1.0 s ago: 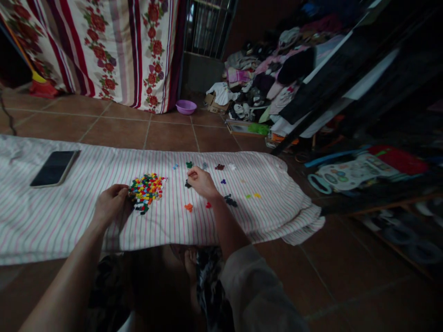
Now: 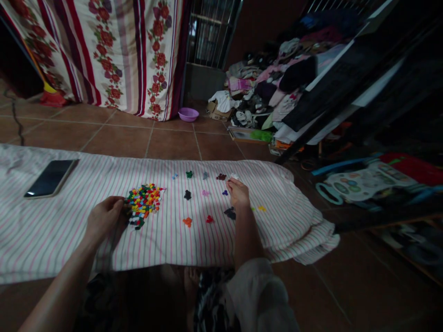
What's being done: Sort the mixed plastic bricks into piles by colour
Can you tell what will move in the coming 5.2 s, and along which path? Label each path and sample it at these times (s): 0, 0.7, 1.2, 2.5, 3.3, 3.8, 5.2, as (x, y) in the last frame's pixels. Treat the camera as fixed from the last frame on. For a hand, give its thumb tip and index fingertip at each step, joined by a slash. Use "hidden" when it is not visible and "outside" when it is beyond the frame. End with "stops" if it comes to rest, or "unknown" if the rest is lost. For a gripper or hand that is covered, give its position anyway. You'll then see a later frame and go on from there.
small dark grey brick: hidden hidden hidden hidden hidden (147, 200) (160, 192)
right hand: (227, 180)/(229, 180) (226, 179)/(229, 179) (226, 179)/(228, 178) (201, 178)/(201, 173) (151, 204)/(147, 204) (150, 204)/(147, 203) (160, 194)/(161, 192)

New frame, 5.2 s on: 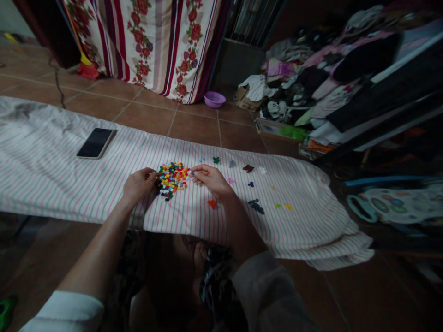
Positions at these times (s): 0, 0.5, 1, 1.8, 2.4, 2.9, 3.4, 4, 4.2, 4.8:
small dark grey brick: (192, 172) (222, 166) (257, 194) (256, 199) hidden hidden hidden hidden hidden hidden
small light grey brick: hidden hidden hidden hidden hidden hidden hidden (180, 181) (179, 178) (182, 170)
right hand: (192, 174)/(192, 172) (222, 169)/(219, 167) (260, 196)/(255, 194) (259, 201)/(254, 199) (240, 185)/(236, 188) (192, 181)/(184, 184) (185, 183)/(180, 184) (184, 184)/(181, 183) (182, 182)/(180, 181) (180, 175)/(181, 172)

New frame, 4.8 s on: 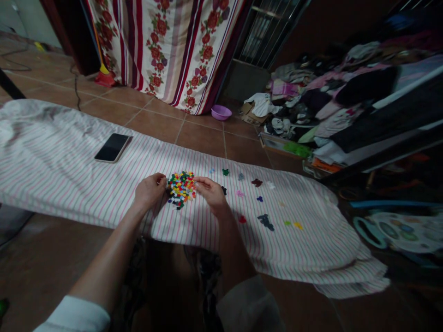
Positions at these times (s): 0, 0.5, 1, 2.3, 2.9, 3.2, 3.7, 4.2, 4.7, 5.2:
small light grey brick: (195, 181) (209, 187) (241, 181) (243, 179) hidden hidden hidden hidden hidden hidden
small light grey brick: hidden hidden hidden hidden hidden hidden hidden (186, 187) (197, 179) (229, 174)
left hand: (164, 179)/(164, 180) (168, 179)/(167, 179) (173, 177)/(171, 179) (168, 177)/(166, 178) (168, 177)/(166, 179) (167, 178)/(165, 178) (166, 178)/(165, 179) (164, 178)/(163, 178) (166, 177)/(166, 179) (168, 177)/(167, 178)
right hand: (194, 185)/(193, 182) (212, 188)/(209, 186) (241, 183)/(240, 181) (244, 181)/(247, 179) (244, 183)/(247, 180) (238, 178)/(238, 177) (193, 192)/(187, 190) (187, 190)/(184, 190) (196, 180)/(195, 179) (229, 175)/(231, 173)

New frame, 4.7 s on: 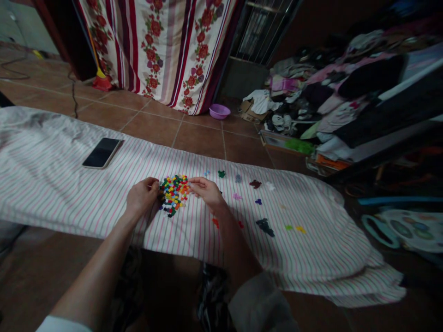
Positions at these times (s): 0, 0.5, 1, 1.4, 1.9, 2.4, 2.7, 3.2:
small light grey brick: (189, 183) (224, 176) (244, 183) (242, 182) hidden hidden hidden hidden
right hand: (188, 184)/(187, 183) (224, 177)/(226, 175) (245, 183)/(251, 183) (245, 182)/(248, 180) (242, 182)/(246, 181) (237, 180)/(239, 177) (194, 197)/(191, 196) (185, 205)/(182, 204)

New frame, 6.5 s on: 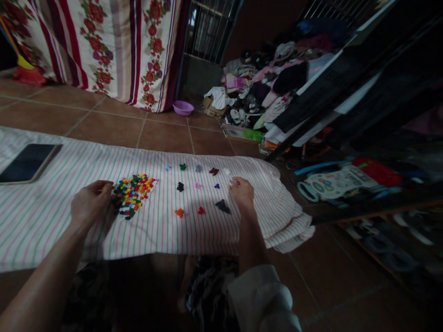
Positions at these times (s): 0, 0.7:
right hand: (233, 184)/(230, 178) (154, 199)/(149, 198)

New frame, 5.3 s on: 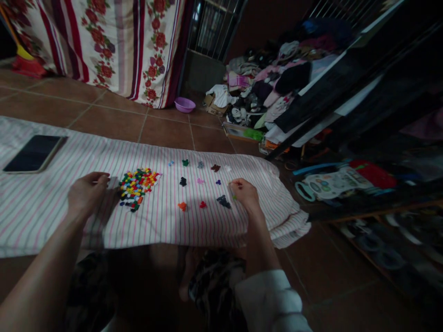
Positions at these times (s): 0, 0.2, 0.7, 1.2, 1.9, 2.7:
right hand: (232, 186)/(230, 186) (208, 180)/(205, 179) (184, 179)/(179, 179) (160, 183)/(155, 182) (159, 185)/(153, 183) (162, 183)/(154, 180)

